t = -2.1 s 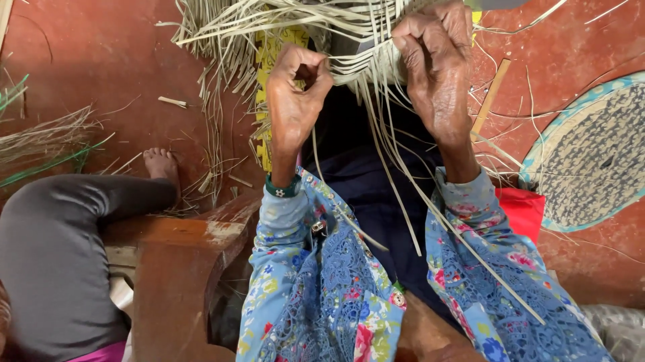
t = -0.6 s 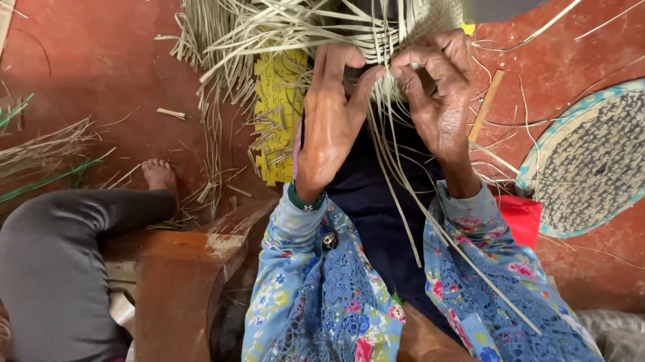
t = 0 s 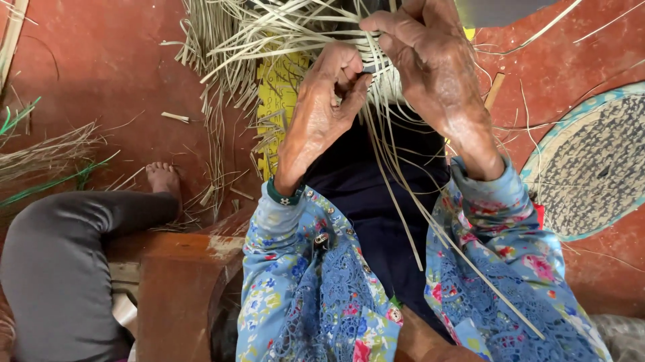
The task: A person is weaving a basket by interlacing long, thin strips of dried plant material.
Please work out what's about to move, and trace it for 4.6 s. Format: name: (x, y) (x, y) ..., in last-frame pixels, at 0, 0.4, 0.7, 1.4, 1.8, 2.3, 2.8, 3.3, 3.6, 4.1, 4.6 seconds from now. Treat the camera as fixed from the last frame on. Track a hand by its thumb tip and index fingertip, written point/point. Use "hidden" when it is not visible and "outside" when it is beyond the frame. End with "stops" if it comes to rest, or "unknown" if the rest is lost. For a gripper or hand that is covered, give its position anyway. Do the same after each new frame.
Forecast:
partly woven straw basket: (388, 52) (395, 53) (397, 50) (397, 49) (401, 51) stops
left hand: (368, 79)/(355, 79) (375, 79)/(357, 87) (379, 81)/(359, 86) (378, 80)/(358, 83) (377, 78)/(356, 83) (382, 79)/(357, 82) (384, 71)/(358, 79) (388, 74)/(360, 78) stops
right hand: (383, 33)/(369, 26) (398, 38)/(386, 34) (382, 38)/(369, 23) (374, 30)/(365, 28) (380, 59)/(382, 50) (407, 108)/(395, 108) (449, 117)/(427, 112) (397, 111)/(388, 107) (386, 106)/(396, 108) (379, 106)/(400, 95) (392, 99)/(398, 99)

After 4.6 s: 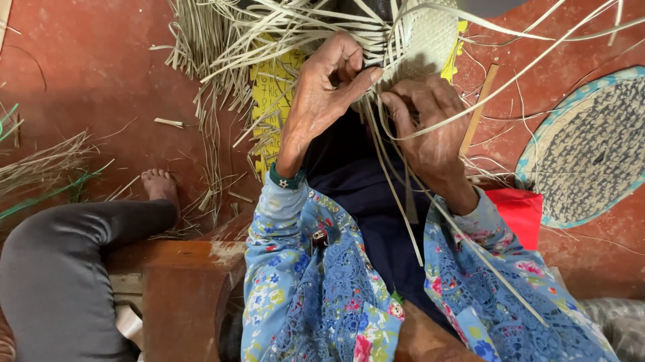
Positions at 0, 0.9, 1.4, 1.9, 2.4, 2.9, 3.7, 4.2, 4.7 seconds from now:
right hand: (385, 91)/(391, 91) (407, 63)/(423, 47) (391, 54)/(396, 37) (395, 60)/(385, 46) (397, 56)/(380, 31) (391, 56)/(397, 37) (409, 62)/(414, 56) (430, 95)/(427, 91) (409, 96)/(407, 85)

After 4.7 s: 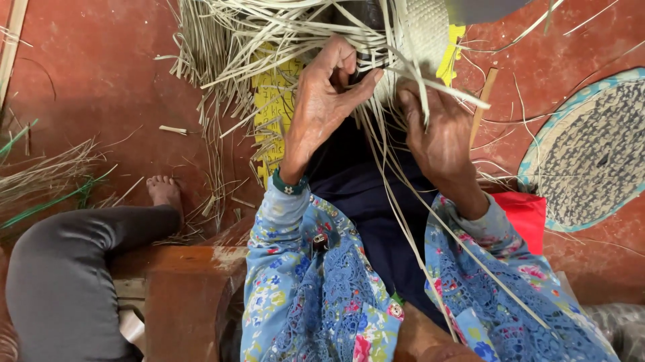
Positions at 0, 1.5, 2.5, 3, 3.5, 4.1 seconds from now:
partly woven straw basket: (393, 52) (389, 42) (379, 49) (385, 47) (386, 48) (392, 51)
right hand: (405, 97)/(402, 87) (428, 51)/(437, 51) (392, 58)/(402, 58) (425, 102)/(417, 98) (412, 103)/(409, 93) (426, 85)/(424, 44)

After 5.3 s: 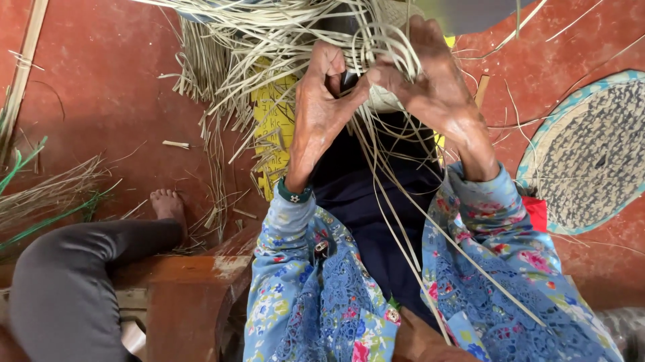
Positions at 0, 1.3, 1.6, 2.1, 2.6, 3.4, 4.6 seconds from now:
left hand: (365, 79)/(340, 78) (378, 74)/(345, 76) (377, 74)/(347, 69) (378, 75)/(346, 76) (378, 74)/(345, 74) (386, 78)/(336, 79) (377, 79)/(367, 80)
right hand: (369, 73)/(374, 60) (388, 51)/(387, 50) (381, 43)/(393, 32) (379, 51)/(381, 41) (387, 50)/(391, 41) outside/(592, 38) (401, 72)/(394, 60)

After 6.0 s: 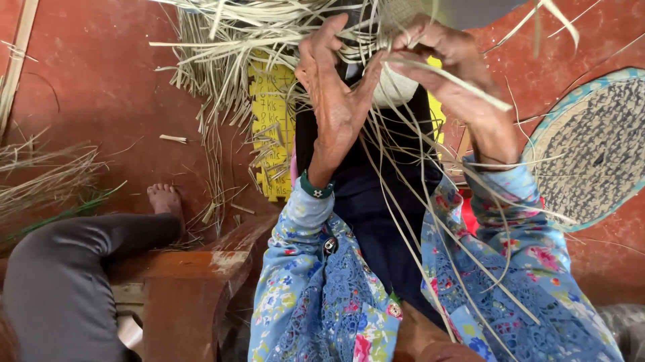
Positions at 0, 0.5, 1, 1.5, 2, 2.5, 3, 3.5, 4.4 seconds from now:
partly woven straw basket: (383, 48) (387, 50) (391, 50) (387, 51) (375, 51) (373, 55) stops
left hand: (382, 55)/(342, 21) (387, 55)/(354, 17) (385, 49)/(355, 15) (372, 78)/(335, 10) (261, 121)/(206, 66) (356, 82)/(349, 70) (320, 84)/(323, 81) (346, 81)/(337, 63) (352, 77)/(337, 63)
right hand: (388, 59)/(396, 54) (507, 40)/(487, 29) (398, 64)/(398, 55) (385, 76)/(440, 64) (377, 71)/(373, 57) (374, 67)/(377, 51) (357, 92)/(358, 60) (363, 67)/(361, 55) (365, 63)/(363, 56)

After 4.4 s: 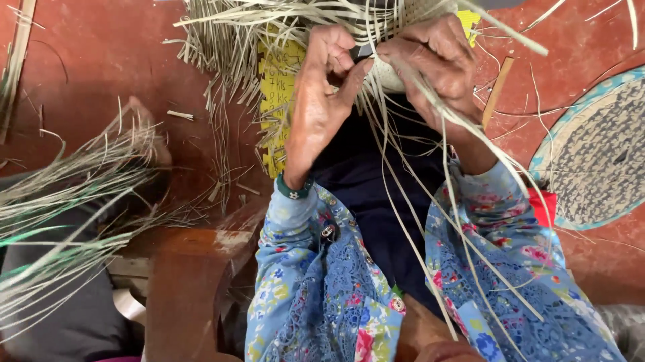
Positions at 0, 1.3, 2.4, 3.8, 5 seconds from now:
partly woven straw basket: (389, 38) (384, 40) (403, 36) (406, 33) (408, 32)
left hand: (367, 66)/(352, 50) (375, 64)/(359, 56) (379, 57)/(358, 52) (393, 53)/(368, 46) (388, 54)/(370, 44)
right hand: (384, 51)/(382, 43) (377, 58)/(381, 41) (390, 64)/(388, 49) (407, 18)/(407, 12) (411, 42)/(424, 15)

